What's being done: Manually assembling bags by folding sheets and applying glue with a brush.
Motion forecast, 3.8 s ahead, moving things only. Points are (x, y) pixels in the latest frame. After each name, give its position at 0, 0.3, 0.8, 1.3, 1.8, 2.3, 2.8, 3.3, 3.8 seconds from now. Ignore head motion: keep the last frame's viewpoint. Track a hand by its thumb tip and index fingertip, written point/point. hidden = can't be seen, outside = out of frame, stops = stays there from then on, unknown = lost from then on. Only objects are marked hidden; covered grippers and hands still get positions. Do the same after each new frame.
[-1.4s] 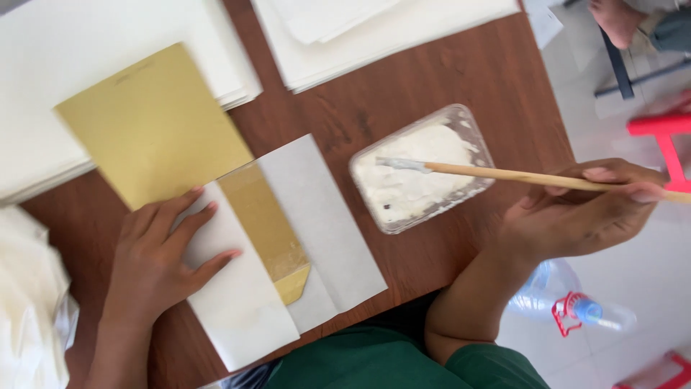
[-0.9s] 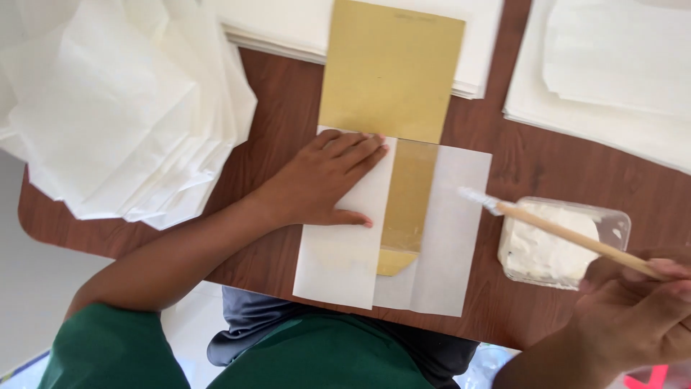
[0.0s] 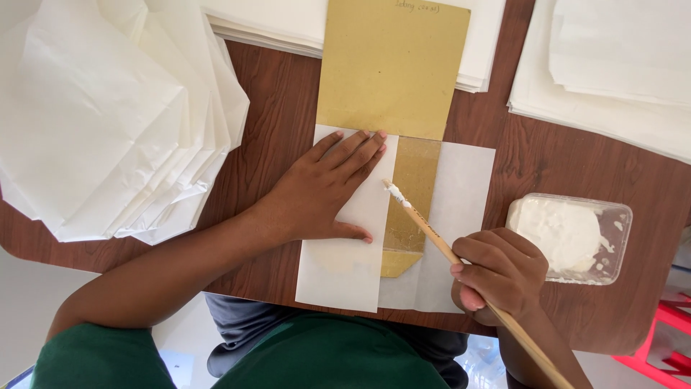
long wooden glue brush: (483, 292) (489, 299) (494, 290) (528, 226) (468, 291) (523, 210) (489, 281) (514, 231) (500, 271)
left hand: (373, 242)/(382, 147) (369, 255)/(381, 148) stops
right hand: (470, 298)/(468, 274) (465, 294)/(458, 269) (469, 282)/(461, 258) (511, 220)/(492, 218) (445, 286)/(447, 259) (512, 205)/(488, 208) (469, 274)/(468, 251) (515, 226)/(488, 226) (482, 258)/(475, 236)

